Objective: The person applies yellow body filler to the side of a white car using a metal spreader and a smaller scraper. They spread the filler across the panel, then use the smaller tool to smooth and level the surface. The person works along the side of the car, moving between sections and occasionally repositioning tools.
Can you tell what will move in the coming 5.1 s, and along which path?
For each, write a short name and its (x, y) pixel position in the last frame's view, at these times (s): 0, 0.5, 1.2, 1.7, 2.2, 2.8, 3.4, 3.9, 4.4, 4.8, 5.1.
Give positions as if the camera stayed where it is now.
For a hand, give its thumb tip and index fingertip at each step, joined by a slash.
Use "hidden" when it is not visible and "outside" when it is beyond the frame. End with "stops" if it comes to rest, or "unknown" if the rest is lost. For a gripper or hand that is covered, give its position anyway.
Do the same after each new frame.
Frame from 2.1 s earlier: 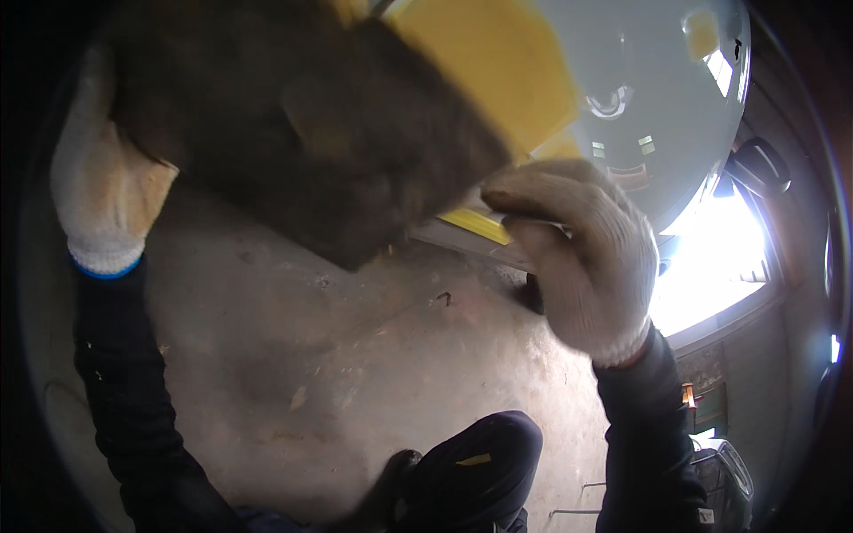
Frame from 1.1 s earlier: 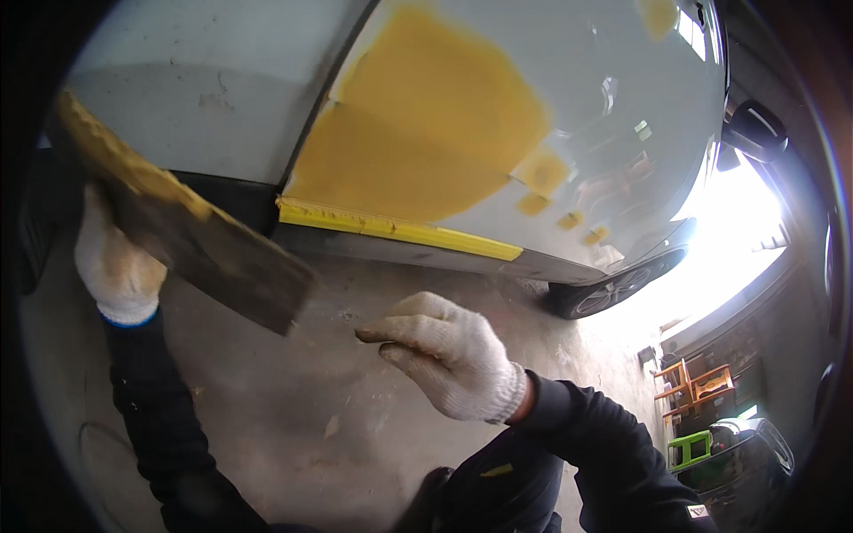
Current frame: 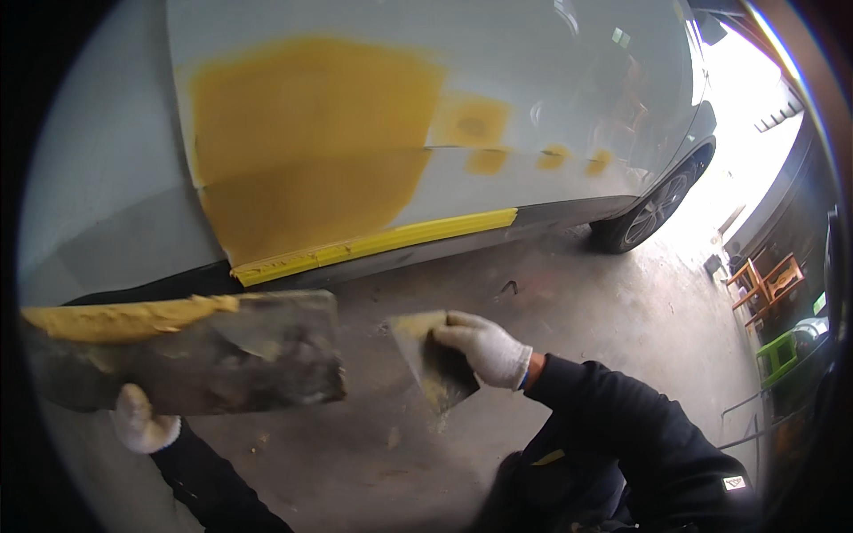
large metal spreader: (180, 353) (215, 367) (121, 306) (130, 313) (137, 314) (170, 358) (164, 409) (148, 431) (167, 431) (190, 424) (238, 384)
small metal scraper: (433, 357) (467, 365) (492, 77) (474, 108) (460, 178) (464, 228) (464, 198) (419, 188) (422, 221) (460, 233) (458, 344)
left hand: (131, 389)/(113, 340) (194, 394)/(176, 320) (102, 367)/(68, 350) (106, 376)/(85, 355) (90, 370)/(89, 335) (125, 393)/(132, 342) (110, 429)/(117, 372) (145, 445)/(117, 406) (143, 455)/(128, 395) (164, 448)/(144, 388) (230, 410)/(212, 336)
right hand: (438, 328)/(427, 331) (489, 375)/(456, 353) (523, 107)/(501, 67) (484, 146)/(455, 108) (459, 224)/(432, 187) (467, 263)/(446, 218) (472, 235)/(474, 190) (418, 226)/(406, 180) (418, 265)/(394, 232) (456, 269)/(442, 233) (491, 352)/(447, 328)

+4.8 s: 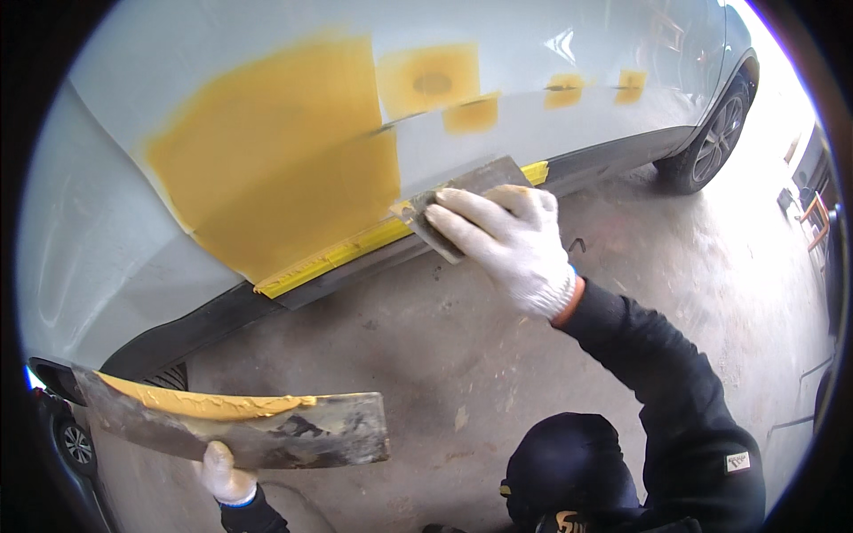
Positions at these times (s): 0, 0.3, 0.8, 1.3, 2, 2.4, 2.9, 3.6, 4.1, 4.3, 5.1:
large metal spreader: (237, 426) (262, 391) (318, 401) (434, 404) (419, 365) (409, 391) (351, 430) (380, 408) (386, 406) (389, 401) (394, 395)
small metal scraper: (462, 207) (446, 346) (520, 269) (502, 317) (545, 324) (583, 269) (511, 270) (432, 101) (436, 70) (439, 114) (446, 130)
left hand: (211, 449)/(197, 401) (249, 416)/(240, 352) (331, 421)/(305, 379) (512, 401)/(498, 375) (510, 397)/(505, 379) (483, 436)/(476, 399) (409, 472)/(397, 416) (435, 453)/(431, 412) (440, 454)/(433, 409) (439, 446)/(435, 404) (439, 442)/(438, 403)
right hand: (469, 248)/(437, 212) (491, 351)/(433, 328) (539, 246)/(512, 234) (521, 299)/(496, 283) (560, 342)/(526, 301) (606, 281)/(582, 266) (570, 263)/(535, 251) (437, 139)/(393, 94) (451, 105)/(414, 62) (439, 149)/(402, 105) (452, 171)/(411, 122)

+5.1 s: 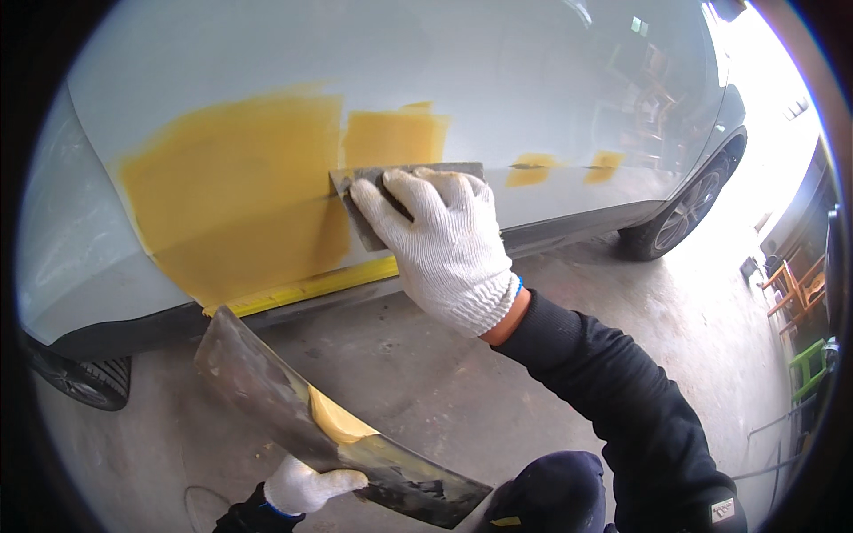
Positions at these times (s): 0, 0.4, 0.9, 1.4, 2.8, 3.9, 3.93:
large metal spreader: (324, 433) (319, 438) (329, 435) (330, 432) (296, 428) (262, 431) (262, 431)
small metal scraper: (403, 197) (411, 143) (419, 208) (399, 154) (424, 413) (468, 218) (462, 215)
left hand: (362, 481)/(364, 446) (363, 488)/(362, 450) (370, 485)/(370, 450) (369, 479)/(370, 445) (352, 486)/(337, 436) (320, 481)/(295, 432) (320, 480)/(296, 431)
right hand: (402, 237)/(370, 186) (417, 174)/(391, 128) (423, 234)/(389, 187) (412, 179)/(379, 138) (463, 448)/(428, 438) (469, 252)/(446, 214) (458, 252)/(432, 217)

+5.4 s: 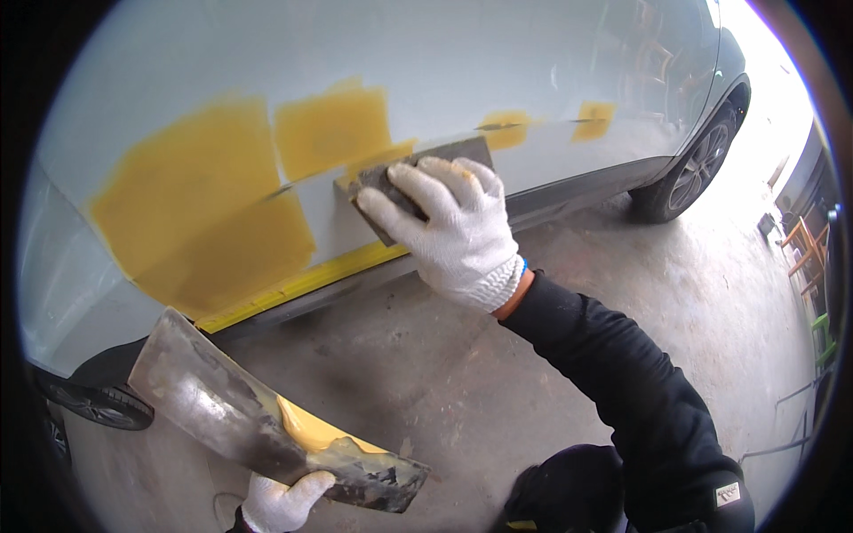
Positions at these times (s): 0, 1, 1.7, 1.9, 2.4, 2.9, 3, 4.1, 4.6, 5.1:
large metal spreader: (273, 433) (277, 417) (264, 408) (271, 408) (269, 412) (276, 413) (274, 415) (277, 409) (303, 405) (299, 408)
small metal scraper: (413, 187) (355, 421) (511, 134) (511, 150) (514, 129) (511, 173) (526, 140) (601, 136) (585, 144) (586, 128)
left hand: (323, 481)/(313, 440) (269, 472)/(283, 463) (251, 454)/(262, 450) (261, 456)/(264, 452) (269, 469)/(271, 450) (267, 466)/(267, 452) (262, 464)/(264, 453) (278, 468)/(283, 445) (300, 462)/(310, 442) (294, 465)/(303, 446)
right hand: (412, 228)/(372, 197) (388, 478)/(340, 471) (513, 165)/(486, 133) (508, 185)/(483, 154) (516, 151)/(491, 122) (510, 197)/(489, 168) (534, 157)/(516, 127) (615, 146)/(594, 121) (581, 167)/(569, 146) (584, 150)/(572, 126)

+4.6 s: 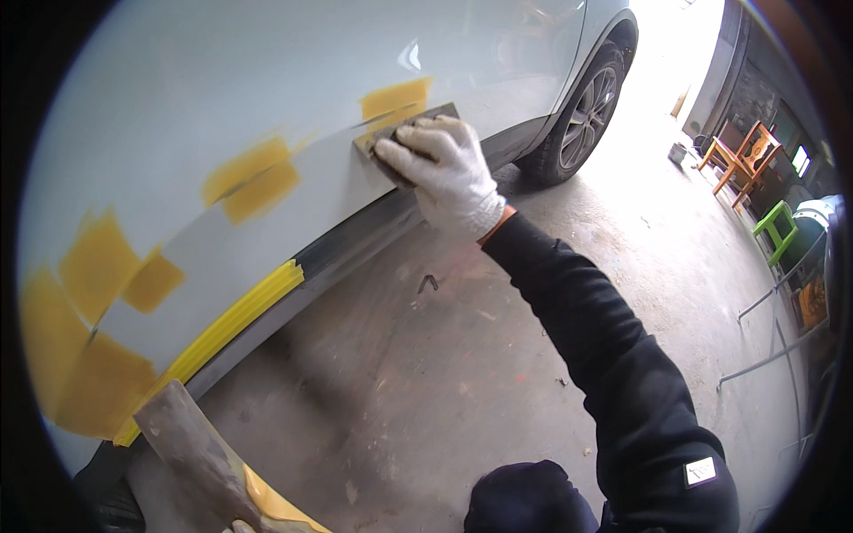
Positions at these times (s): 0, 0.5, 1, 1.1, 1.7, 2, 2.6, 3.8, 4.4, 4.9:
large metal spreader: (229, 486) (232, 487) (236, 488) (236, 488) (235, 486) (192, 496) hidden (209, 503) outside hidden
small metal scraper: (407, 140) (402, 119) (435, 138) (436, 107) (408, 174) (407, 223) (240, 521) (138, 442) outside hidden
right hand: (412, 167)/(382, 150) (410, 147)/(378, 125) (446, 146)/(419, 125) (455, 116)/(416, 94) (427, 173)/(393, 158) (420, 252)/(410, 186) (288, 514)/(223, 498) (117, 399)/(111, 419) outside unknown

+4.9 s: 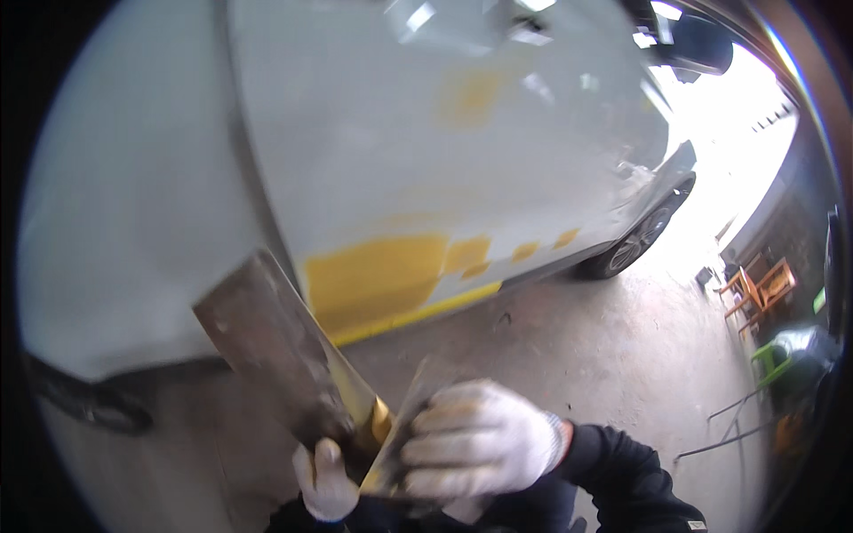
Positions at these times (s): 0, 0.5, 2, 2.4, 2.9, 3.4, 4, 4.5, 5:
large metal spreader: (307, 386) (254, 360) (230, 425) (230, 430) (238, 422) (258, 331) (317, 325) (169, 298) (165, 224)
small metal scraper: (407, 440) (581, 349) (472, 144) (474, 88) (470, 158) (495, 339) (530, 374) (659, 120) (638, 102)
left hand: (324, 442)/(339, 411) (202, 387)/(228, 337) (220, 439)/(210, 419) (243, 454)/(213, 428) (219, 430)/(225, 412) (280, 402)/(259, 364) (276, 377)/(310, 313) (214, 391)/(206, 365) (235, 375)/(232, 359)
right hand: (449, 480)/(412, 476) (591, 361)/(584, 335) (450, 181)/(435, 138) (484, 118)/(466, 75) (451, 188)/(430, 145) (509, 366)/(483, 284) (526, 453)/(517, 449) (667, 138)/(659, 120) (640, 117)/(633, 98)

